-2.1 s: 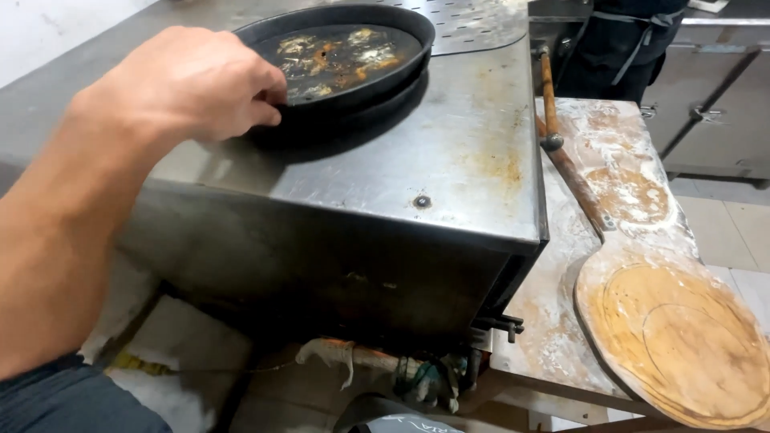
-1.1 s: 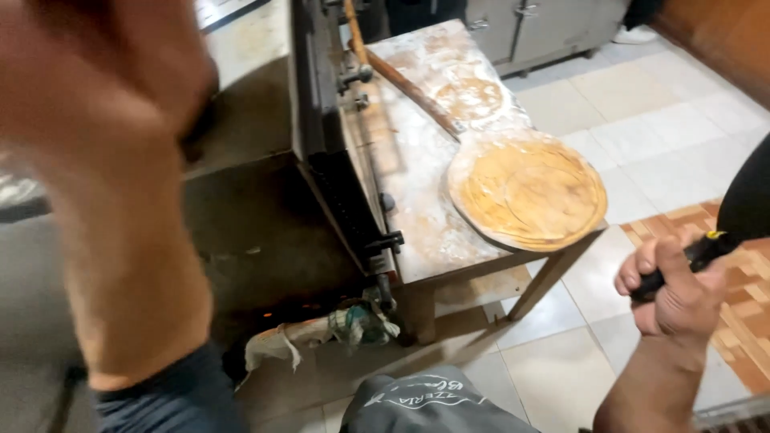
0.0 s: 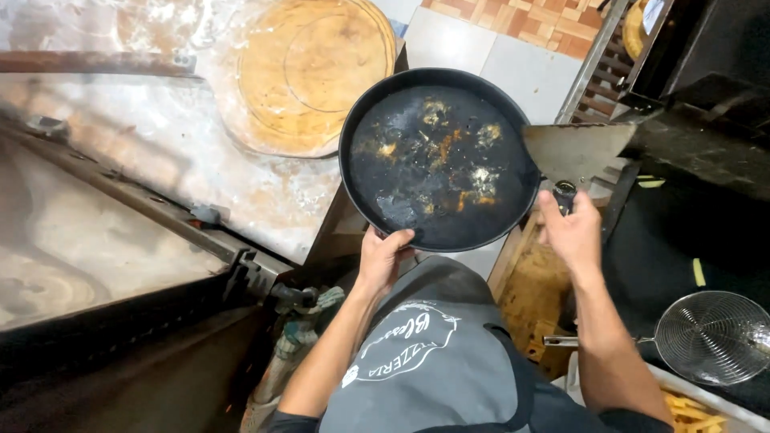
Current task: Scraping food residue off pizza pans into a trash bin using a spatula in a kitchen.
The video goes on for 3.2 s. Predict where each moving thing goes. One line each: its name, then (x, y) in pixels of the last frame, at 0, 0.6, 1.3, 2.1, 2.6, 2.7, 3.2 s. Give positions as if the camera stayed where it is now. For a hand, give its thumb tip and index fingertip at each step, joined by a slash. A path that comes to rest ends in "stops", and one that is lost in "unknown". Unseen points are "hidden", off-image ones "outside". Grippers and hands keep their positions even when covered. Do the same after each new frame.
round black pizza pan: (439, 160) (444, 196) (432, 202) (434, 190) (419, 176) (419, 167) (422, 149)
metal spatula with black and yellow handle: (570, 162) (439, 194) (444, 175) (453, 149) (451, 180) (466, 173) (487, 172)
left hand: (409, 231)/(402, 213) (422, 249)/(417, 227) (422, 249)/(414, 221) (418, 237)/(413, 213) (412, 195)/(396, 173) (409, 191)/(397, 168) (397, 172)/(396, 142)
right hand: (545, 200)/(551, 202) (451, 223)/(452, 208) (447, 193)/(452, 196) (469, 170)/(472, 165) (473, 189)/(472, 187) (474, 184)/(472, 183) (494, 187)/(491, 184)

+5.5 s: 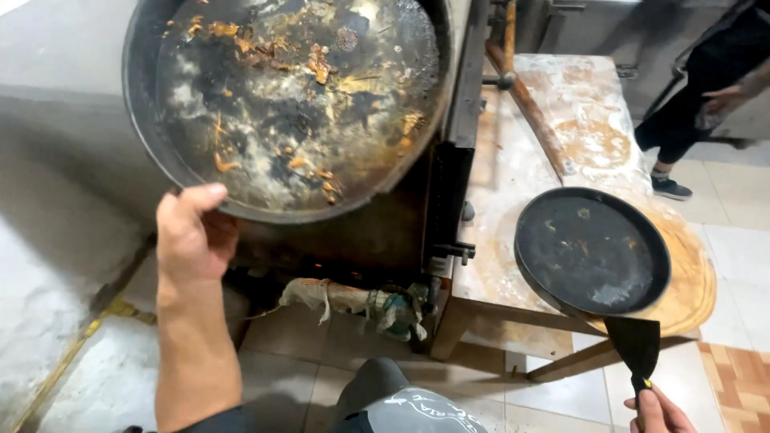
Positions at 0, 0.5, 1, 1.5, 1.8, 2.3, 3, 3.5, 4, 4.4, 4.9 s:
round black pizza pan with notched rim: (289, 84) (442, 136) (655, 356) (701, 391) (707, 384) (694, 370) (701, 373) (694, 371) (708, 374) (709, 369) (695, 348)
metal spatula with black and yellow handle: (636, 355) (677, 201) outside outside outside outside (705, 416) (695, 398) (672, 348) (688, 332) (722, 351)
left hand: (213, 189)/(232, 165) (364, 264)/(366, 234) (575, 349)/(574, 333) (674, 358)/(662, 335) (622, 418)/(612, 424) (621, 380)/(614, 396) (626, 379)/(606, 385) (614, 367)/(607, 385) (624, 374)/(618, 388) (625, 364)/(617, 380) (625, 349)/(617, 358)
right hand: (647, 397)/(644, 391) (680, 214)/(671, 208) outside outside outside outside outside (709, 424)/(716, 425) (677, 377)/(681, 368) (688, 355)/(693, 353) (727, 378)/(733, 377)

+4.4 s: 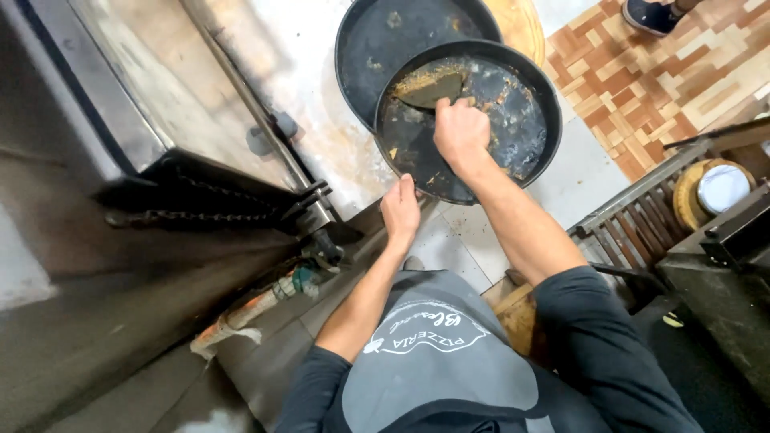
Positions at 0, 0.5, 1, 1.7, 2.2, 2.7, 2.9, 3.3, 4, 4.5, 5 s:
round black pizza pan with notched rim: (469, 118) (450, 104) (443, 81) (443, 78) (447, 77) (456, 66) (456, 66) (463, 80) (465, 100) (443, 100) (435, 98)
metal spatula with black and yellow handle: (436, 94) (468, 92) (445, 59) (406, 93) (425, 106) (433, 107) (435, 109) (420, 88) (454, 61) (491, 113) (448, 72)
left hand: (406, 175)/(414, 191) (397, 161)/(402, 171) (398, 145)/(398, 166) (412, 157)/(415, 175) (397, 147)/(399, 166) (390, 129)/(384, 144) (392, 132)/(385, 148) (431, 165)/(429, 186) (413, 164)/(414, 184) (383, 155)/(386, 173) (383, 157)/(385, 174)
right hand: (447, 119)/(451, 112) (483, 119)/(487, 112) (464, 73)/(465, 63) (429, 108)/(433, 102) (449, 120)/(446, 110) (457, 124)/(453, 112) (460, 126)/(455, 114) (439, 112)/(440, 103) (463, 84)/(470, 83) (511, 121)/(507, 113) (467, 97)/(475, 96)

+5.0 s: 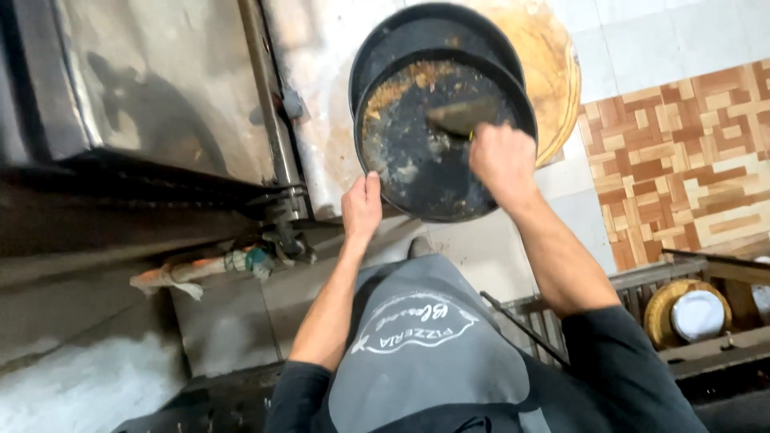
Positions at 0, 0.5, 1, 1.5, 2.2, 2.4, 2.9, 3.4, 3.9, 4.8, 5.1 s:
round black pizza pan with notched rim: (445, 136) (442, 138) (419, 141) (423, 141) (427, 106) (436, 103) (446, 102) (452, 105) (449, 105) (433, 108) (437, 116)
metal spatula with black and yellow handle: (464, 118) (494, 160) (471, 142) (433, 105) (488, 135) (457, 147) (427, 141) (413, 121) (434, 150) (530, 125) (534, 136)
left hand: (373, 173)/(371, 189) (368, 177)/(367, 194) (364, 201)/(366, 219) (360, 192)/(361, 209) (375, 175)/(385, 189) (373, 165)/(383, 177) (391, 167)/(392, 180) (402, 177)/(400, 192) (405, 179)/(404, 196) (376, 159)/(366, 177) (373, 164)/(369, 171)
right hand: (473, 149)/(481, 151) (516, 179)/(520, 172) (491, 155)/(492, 145) (464, 107)/(458, 95) (524, 136)/(516, 122) (493, 152)/(483, 140) (456, 169)/(450, 154) (438, 149)/(434, 134) (464, 171)/(456, 157) (555, 151)/(560, 139) (557, 164)/(561, 152)

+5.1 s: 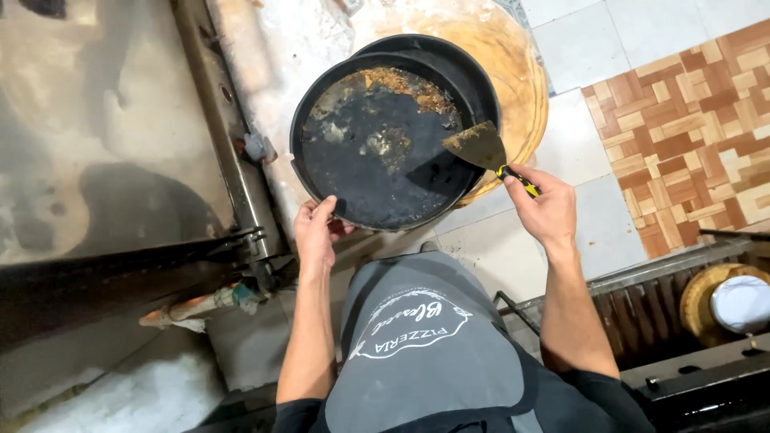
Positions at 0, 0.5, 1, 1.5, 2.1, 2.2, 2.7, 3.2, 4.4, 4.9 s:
round black pizza pan with notched rim: (387, 141) (401, 151) (445, 131) outside outside outside outside outside outside outside
metal spatula with black and yellow handle: (484, 152) (498, 161) (576, 123) outside outside outside outside outside outside outside
left hand: (329, 196)/(328, 202) (352, 207)/(359, 223) (378, 201)/(380, 203) (687, 63)/(668, 70) outside outside outside outside outside outside
right hand: (509, 178)/(514, 164) (518, 193)/(523, 179) (548, 148)/(543, 138) outside outside outside outside outside outside outside

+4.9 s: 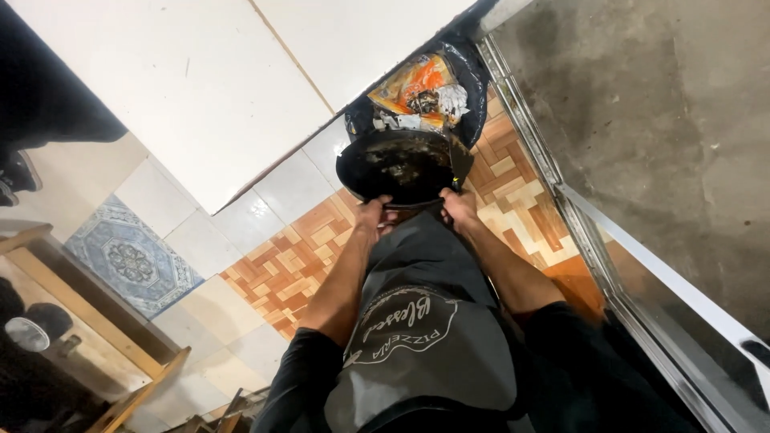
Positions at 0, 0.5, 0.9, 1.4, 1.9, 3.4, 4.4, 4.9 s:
round black pizza pan with notched rim: (399, 168) (394, 160) (394, 176) (391, 158) (392, 153) (369, 173) (285, 367) (213, 395)
metal spatula with black and yellow handle: (460, 166) (429, 192) (431, 168) (451, 122) (403, 142) (453, 117) (247, 338) (175, 376)
left hand: (389, 197)/(389, 202) (390, 212)/(382, 208) (381, 226)/(379, 223) (379, 189)/(372, 189) (374, 174)/(361, 177) (347, 204)/(307, 191) (313, 392)/(313, 384) (246, 415)/(256, 409)
right hand: (442, 190)/(444, 199) (442, 212)/(453, 213) (443, 187)/(450, 189) (473, 130)/(477, 125) (417, 141)/(422, 135) (467, 138)/(475, 139) (266, 342)/(270, 334) (189, 375)/(192, 365)

